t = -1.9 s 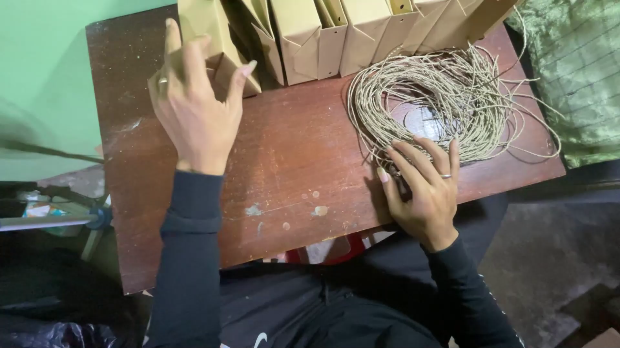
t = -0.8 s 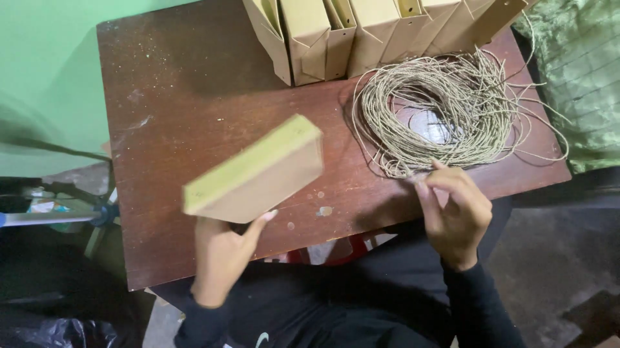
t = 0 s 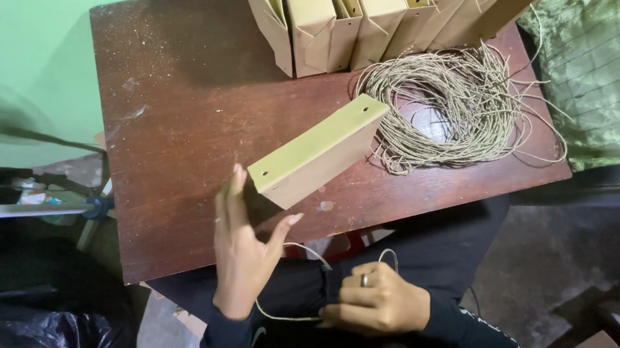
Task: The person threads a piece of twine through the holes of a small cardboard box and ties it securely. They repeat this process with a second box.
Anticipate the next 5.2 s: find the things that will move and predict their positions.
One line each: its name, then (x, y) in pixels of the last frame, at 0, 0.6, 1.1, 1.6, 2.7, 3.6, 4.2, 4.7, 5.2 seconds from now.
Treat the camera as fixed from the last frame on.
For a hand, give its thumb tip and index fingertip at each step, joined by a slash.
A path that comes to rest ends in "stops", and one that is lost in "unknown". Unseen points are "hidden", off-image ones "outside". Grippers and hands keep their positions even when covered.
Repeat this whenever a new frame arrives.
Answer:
small tan cardboard box: (318, 153) (318, 153) (318, 153) (318, 153) (376, 196) (396, 209) (386, 214) stops
piece of twine: (291, 318) (321, 270) (357, 261) (392, 242) (356, 256) (349, 245) (342, 265) (307, 218) (366, 289)
left hand: (298, 216)/(242, 169) (276, 269)/(275, 278) (234, 277)/(243, 278) (261, 235)/(247, 219) (339, 221)/(316, 218) (344, 238)/(334, 232) (322, 232)/(326, 229) (205, 222)/(217, 215) (291, 265)/(343, 204)
right hand: (320, 321)/(324, 307) (367, 270)/(368, 259) (514, 248)/(510, 244) (473, 237)/(475, 230) (388, 239)/(392, 239) (352, 233)/(366, 237) (351, 243)/(376, 235) (371, 245)/(377, 224) (372, 241)/(372, 224)

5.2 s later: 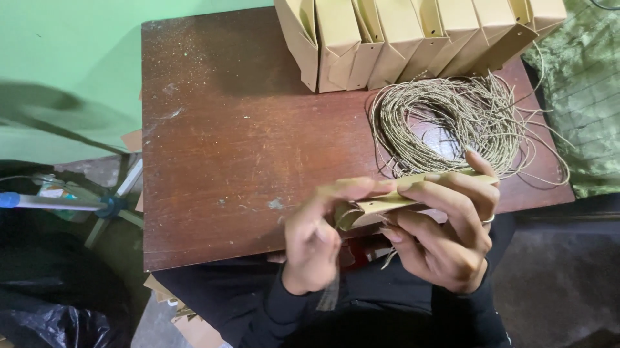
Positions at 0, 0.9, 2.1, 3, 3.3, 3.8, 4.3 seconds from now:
small tan cardboard box: (405, 198) (397, 198) (283, 190) (272, 210) (251, 207) (304, 198) (335, 203)
piece of twine: (387, 259) (390, 237) (377, 256) (383, 185) (381, 197) (365, 230) (361, 225)
left hand: (325, 232)/(368, 190) (363, 206)/(379, 202) (217, 194)/(233, 179) (185, 246)/(176, 246) (161, 241)/(189, 239) (247, 224)/(259, 207) (286, 240)/(300, 224)
right hand: (391, 226)/(390, 215) (375, 243)/(390, 225) (504, 234)/(509, 214) (421, 198)/(409, 191) (607, 166)/outside (488, 244)/(479, 224) (415, 237)/(406, 221)

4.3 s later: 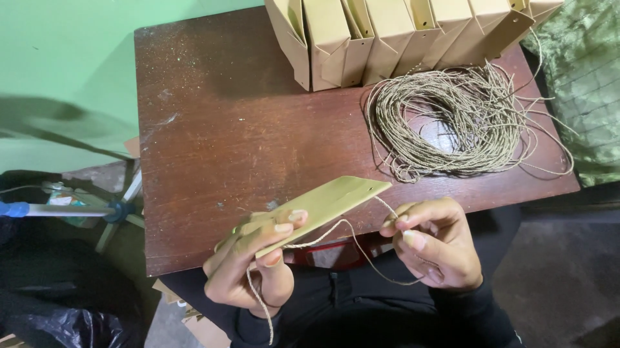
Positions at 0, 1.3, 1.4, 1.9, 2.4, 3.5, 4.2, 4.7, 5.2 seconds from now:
small tan cardboard box: (320, 211) (305, 222) (298, 221) (269, 226) (262, 226) (311, 214) (311, 215) (334, 234) (357, 239)
piece of twine: (351, 230) (385, 222) (394, 223) (363, 269) (452, 199) (372, 170) (371, 172) (363, 156) (384, 254)
left hand: (271, 250)/(288, 232) (362, 311)/(357, 283) (371, 307)/(360, 283) (343, 260)/(338, 267) (348, 257)/(336, 264) (362, 274)/(356, 296) (375, 277)/(363, 299) (363, 321)/(313, 311) (313, 300)/(277, 286)
right hand: (409, 239)/(399, 223) (408, 222)/(388, 220) (402, 222)/(393, 225) (481, 164)/(468, 176) (619, 165)/(619, 158) (414, 260)/(411, 265) (393, 275)/(394, 273) (456, 263)/(448, 216) (417, 261)/(415, 240)

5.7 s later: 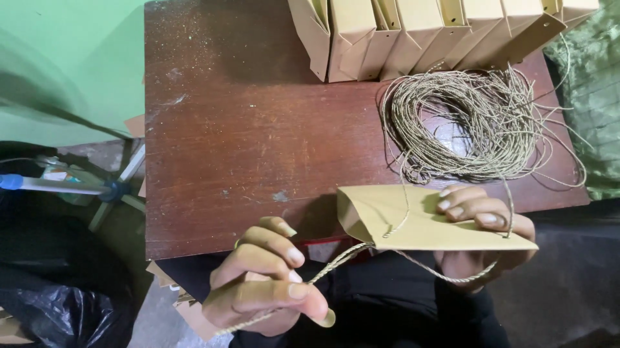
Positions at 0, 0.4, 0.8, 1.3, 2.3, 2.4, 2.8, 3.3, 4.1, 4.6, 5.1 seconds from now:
small tan cardboard box: (426, 220) (432, 211) (427, 210) (422, 217) (417, 218) (418, 218) (418, 218) (419, 218) (421, 209) stops
piece of twine: (363, 247) (367, 227) (402, 226) (406, 249) (411, 232) (412, 232) (413, 233) (414, 233) (365, 182) (365, 182) (353, 182)
left hand: (333, 309)/(304, 296) (340, 293)/(307, 282) (360, 293)/(318, 276) (390, 290)/(337, 273) (290, 177)/(249, 162) (293, 178)/(277, 169) (319, 181)/(314, 185) (321, 172)/(310, 174) (308, 205)/(301, 201) (305, 195)/(305, 199) (250, 202)/(244, 210)
right hand: (493, 240)/(485, 221) (479, 202)/(494, 203) (466, 209)/(482, 202) (454, 219)/(469, 207) (455, 211)/(471, 204) (455, 215)/(471, 205) (456, 218)/(475, 204) (456, 216)/(473, 204) (468, 197)/(480, 200) (469, 196)/(476, 202) (470, 196)/(481, 198)

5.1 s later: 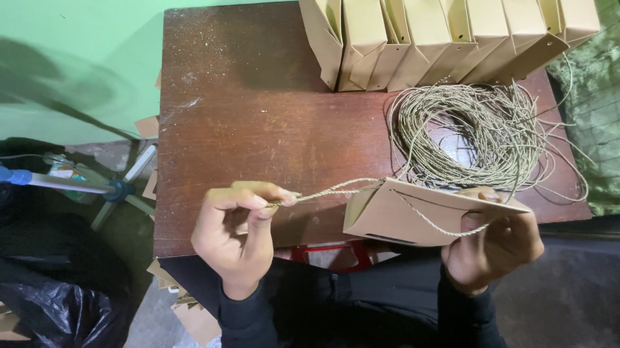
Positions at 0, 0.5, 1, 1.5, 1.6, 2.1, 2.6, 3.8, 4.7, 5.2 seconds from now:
small tan cardboard box: (426, 213) (426, 216) (426, 217) (426, 217) (427, 216) (431, 213) (431, 213) (418, 227) (414, 231) (413, 234)
piece of twine: (363, 186) (350, 194) (350, 194) (358, 196) (364, 199) (328, 221) (364, 215) (349, 234) (360, 223) (381, 226)
left hand: (266, 200)/(260, 207) (264, 204)/(224, 199) (281, 220)/(256, 212) (263, 255)/(276, 245) (265, 248)/(272, 253) (227, 254)/(207, 246) (372, 261)/(365, 225) (358, 232)/(358, 242) (363, 234)/(363, 226) (390, 260)/(383, 237)
right hand: (475, 203)/(486, 206) (474, 206)/(483, 207) (472, 211)/(483, 203) (471, 207)/(481, 210) (473, 207)/(484, 206) (483, 188)/(497, 186) (484, 199)/(492, 197) (464, 253)/(460, 239) (464, 266)/(460, 252) (468, 269)/(463, 254)

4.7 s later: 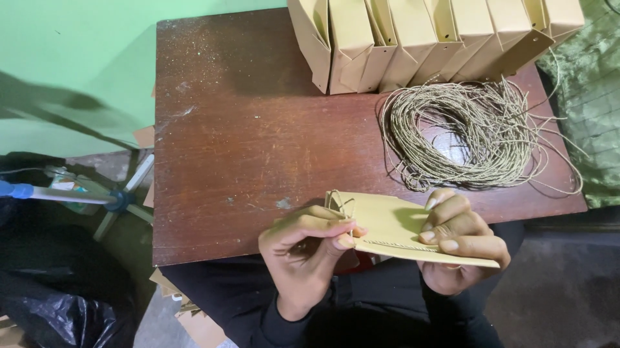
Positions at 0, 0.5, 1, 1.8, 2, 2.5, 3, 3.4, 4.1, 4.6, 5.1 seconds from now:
small tan cardboard box: (402, 230) (401, 233) (406, 261) (394, 260) (385, 248) (382, 242) (348, 203) (339, 196) (348, 191) (348, 196) (363, 188)
piece of twine: (349, 224) (370, 226) (391, 261) (404, 293) (399, 302) (406, 295) (379, 249) (371, 238) (375, 235) (374, 239) (390, 238)
left hand: (350, 235)/(351, 226) (378, 260)/(370, 237) (389, 306)/(389, 290) (386, 312)/(397, 322) (392, 330)/(406, 332) (394, 322)/(410, 326) (349, 253)/(360, 263) (327, 252)/(333, 259) (332, 254)/(336, 263) (346, 267)/(337, 271) (355, 268)/(347, 269)
right hand: (453, 263)/(449, 248) (456, 266)/(453, 251) (455, 266)/(426, 250) (420, 297)/(416, 277) (410, 312)/(403, 279) (419, 314)/(416, 272) (407, 235)/(428, 237) (412, 215)/(423, 234) (419, 208)/(424, 225) (420, 200)/(427, 226) (440, 202)/(446, 229)

